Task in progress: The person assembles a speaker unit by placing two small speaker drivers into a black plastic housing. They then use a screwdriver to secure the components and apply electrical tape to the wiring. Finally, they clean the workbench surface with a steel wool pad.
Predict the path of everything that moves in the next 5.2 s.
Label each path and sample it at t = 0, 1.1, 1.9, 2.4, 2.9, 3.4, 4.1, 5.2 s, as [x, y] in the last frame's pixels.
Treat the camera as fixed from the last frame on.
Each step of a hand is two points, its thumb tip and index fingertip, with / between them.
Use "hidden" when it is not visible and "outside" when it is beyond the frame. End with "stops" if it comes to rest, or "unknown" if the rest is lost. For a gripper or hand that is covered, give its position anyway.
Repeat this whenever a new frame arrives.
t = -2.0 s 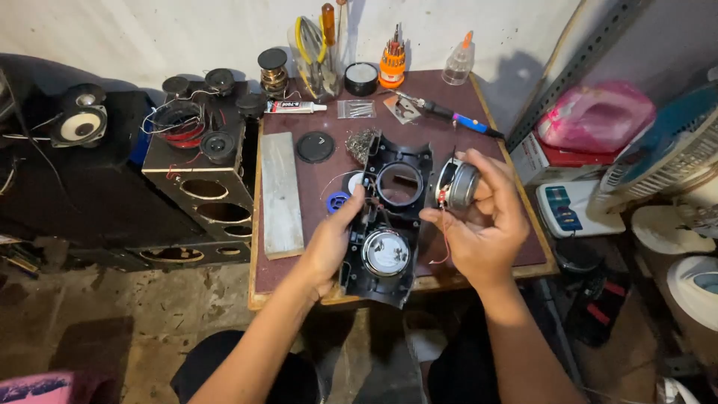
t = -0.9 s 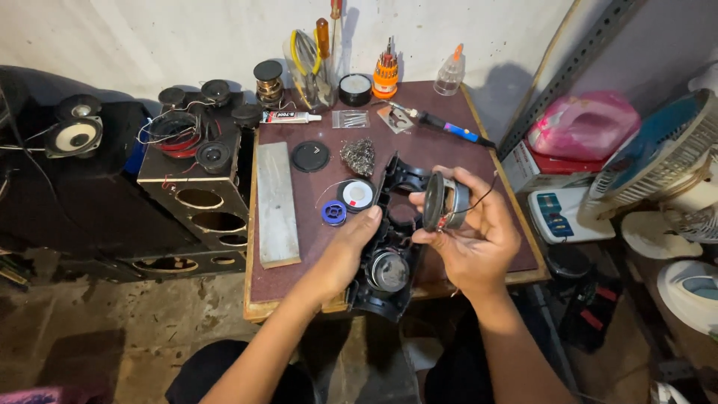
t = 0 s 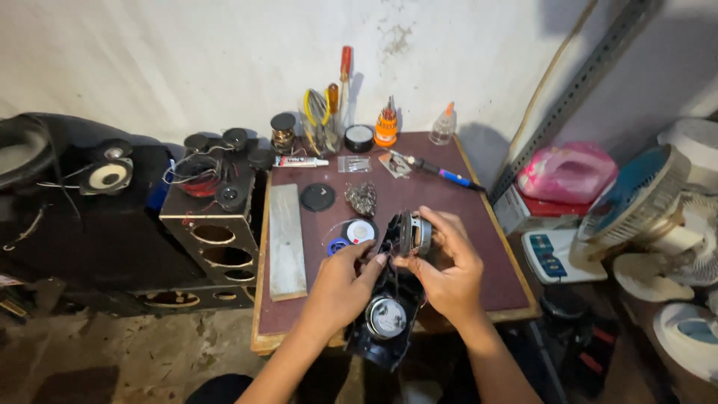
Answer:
black plastic speaker housing: [389, 292] [400, 244] stops
small round speaker driver: [413, 235] [407, 187] [389, 160] [382, 165] [395, 165] [391, 167] [395, 173] [399, 178]
left hand: [383, 261]/[377, 244] [374, 205]/[374, 217] [361, 171]/[364, 166] [380, 179]/[364, 144] [391, 186]/[377, 141] [396, 189]/[372, 141] [401, 199]/[373, 150] [379, 179]/[375, 157]
right hand: [391, 259]/[423, 212] [390, 199]/[419, 170] [368, 183]/[389, 142] [380, 185]/[384, 152] [402, 182]/[403, 150] [396, 183]/[404, 150] [407, 180]/[407, 156] [415, 171]/[409, 177]

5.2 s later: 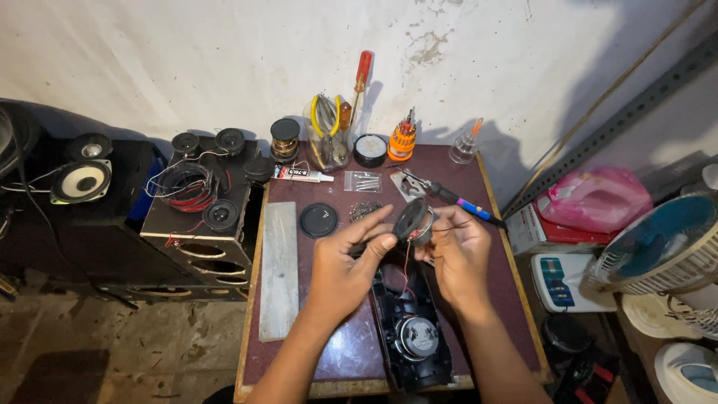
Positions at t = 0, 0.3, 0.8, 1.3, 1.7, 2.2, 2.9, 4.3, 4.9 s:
small round speaker driver: [415, 222] [418, 223] [426, 217] [430, 212] [427, 211] [443, 200] [433, 225] [404, 266] [402, 270]
left hand: [393, 236]/[391, 207] [395, 238]/[393, 211] [402, 244]/[399, 211] [399, 243]/[400, 213] [430, 294]/[424, 280] [432, 311]/[423, 318] [388, 248]/[403, 262] [430, 367]/[425, 328] [429, 364]/[425, 327]
right hand: [436, 220]/[427, 220] [446, 215]/[428, 225] [462, 204]/[413, 220] [463, 199]/[418, 211] [460, 194]/[410, 213] [476, 200]/[447, 208] [453, 217]/[429, 201] [404, 282]/[399, 251] [400, 288]/[394, 256]

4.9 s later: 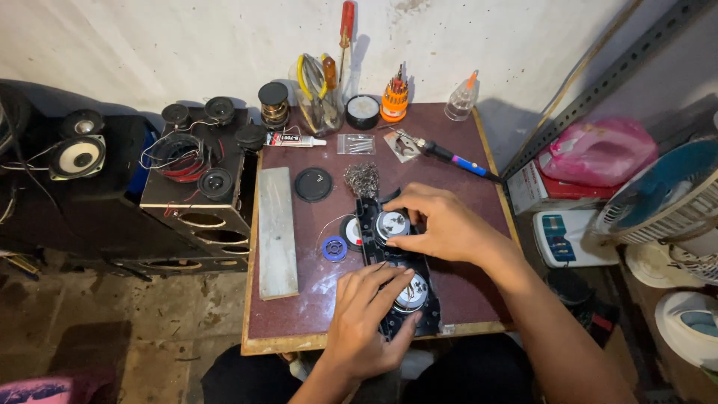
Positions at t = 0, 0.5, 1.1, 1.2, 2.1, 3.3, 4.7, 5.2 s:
black plastic speaker housing: [397, 264] [399, 261] [401, 262] [402, 261] [403, 264] [404, 263] [404, 264] [411, 257]
small round speaker driver: [392, 226] [394, 225] [396, 225] [396, 225] [397, 226] [400, 227] [399, 226] [413, 218]
left hand: [417, 309]/[411, 274] [417, 306]/[412, 274] [415, 307]/[409, 274] [417, 309]/[408, 276] [423, 319]/[410, 285] [426, 322]/[411, 285] [408, 330]/[366, 285] [408, 330]/[375, 277]
right hand: [390, 242]/[383, 212] [392, 241]/[386, 212] [409, 202]/[409, 194] [415, 203]/[415, 208] [399, 242]/[387, 209] [400, 243]/[392, 209] [413, 225]/[417, 241] [420, 219]/[412, 230]

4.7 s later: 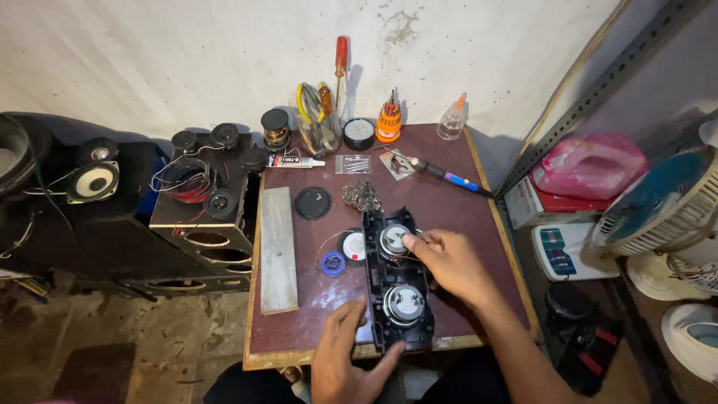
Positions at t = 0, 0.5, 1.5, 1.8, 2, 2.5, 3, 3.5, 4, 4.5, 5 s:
black plastic speaker housing: [398, 276] [405, 269] [388, 255] [387, 253] [386, 255] [389, 255] [388, 255] [380, 262] [384, 263] [374, 250] [374, 252]
small round speaker driver: [395, 240] [407, 232] [392, 246] [390, 244] [390, 244] [393, 229] [390, 230] [381, 228] [387, 229] [361, 217] [358, 220]
left hand: [404, 342]/[362, 296] [404, 342]/[371, 289] [399, 264]/[380, 218] [387, 259]/[373, 220] [389, 258]/[370, 217] [400, 251]/[367, 204] [394, 248]/[367, 203] [380, 233]/[371, 220] [388, 240]/[374, 222] [357, 226]/[346, 211] [355, 226]/[340, 210]
right hand: [408, 239]/[413, 255] [413, 233]/[407, 244] [398, 261]/[406, 248] [395, 258]/[404, 249] [395, 258]/[407, 252] [405, 240]/[405, 230] [408, 245]/[412, 237] [415, 220]/[397, 224] [386, 238]/[395, 240] [398, 280]/[395, 250] [400, 278]/[393, 246]

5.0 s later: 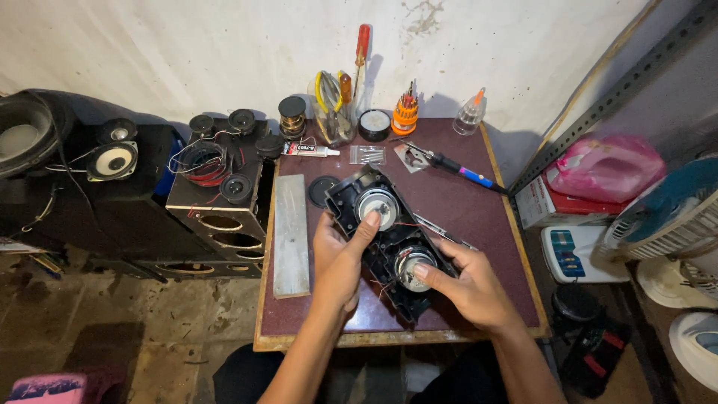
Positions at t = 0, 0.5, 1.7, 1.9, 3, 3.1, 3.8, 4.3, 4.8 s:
black plastic speaker housing: [392, 241] [383, 228] [379, 240] [381, 241] [396, 242] [396, 242] [405, 239] [415, 237] [409, 270]
small round speaker driver: [377, 209] [358, 208] [341, 244] [342, 246] [355, 243] [354, 244] [366, 245] [372, 247] [372, 257]
left hand: [375, 214]/[359, 199] [351, 224]/[334, 205] [311, 254]/[324, 194] [317, 262]/[330, 192] [319, 241]/[351, 229] [320, 241]/[352, 230] [341, 250]/[350, 226] [350, 257]/[356, 240] [355, 292]/[358, 237]
right hand: [416, 268]/[409, 237] [475, 233]/[407, 263] [437, 275]/[455, 215] [441, 274]/[459, 211] [460, 284]/[478, 218] [460, 282]/[479, 216] [479, 258]/[470, 225] [489, 263]/[488, 227] [469, 282]/[465, 272]

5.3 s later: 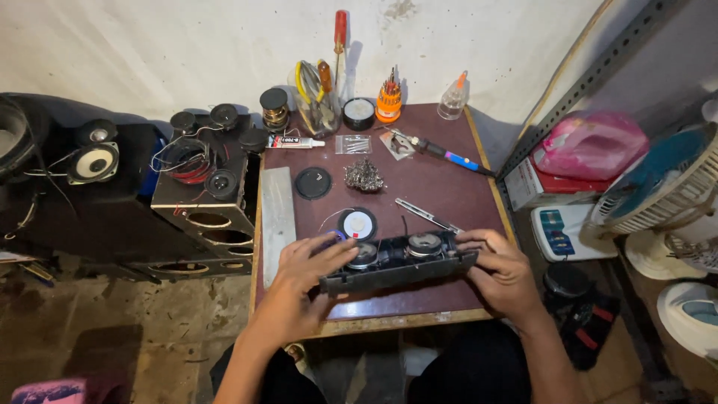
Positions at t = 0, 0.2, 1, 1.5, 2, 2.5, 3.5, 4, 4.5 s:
slim metal utility knife: [429, 217] [429, 217] [429, 217] [429, 217] [429, 217] [429, 217] [424, 211] [420, 101] [343, 33]
left hand: [328, 288]/[358, 250] [330, 288]/[356, 250] [348, 311]/[358, 257] [358, 304]/[356, 251] [371, 293]/[370, 252] [374, 293]/[371, 254] [353, 308]/[348, 280] [332, 311]/[336, 289] [326, 309]/[334, 294]
right hand: [460, 262]/[451, 260] [459, 262]/[458, 261] [455, 282]/[457, 276] [462, 307]/[459, 259] [433, 284]/[422, 245] [431, 286]/[427, 248] [439, 220]/[444, 216] [430, 101]/[433, 103] [360, 15]/[362, 31]

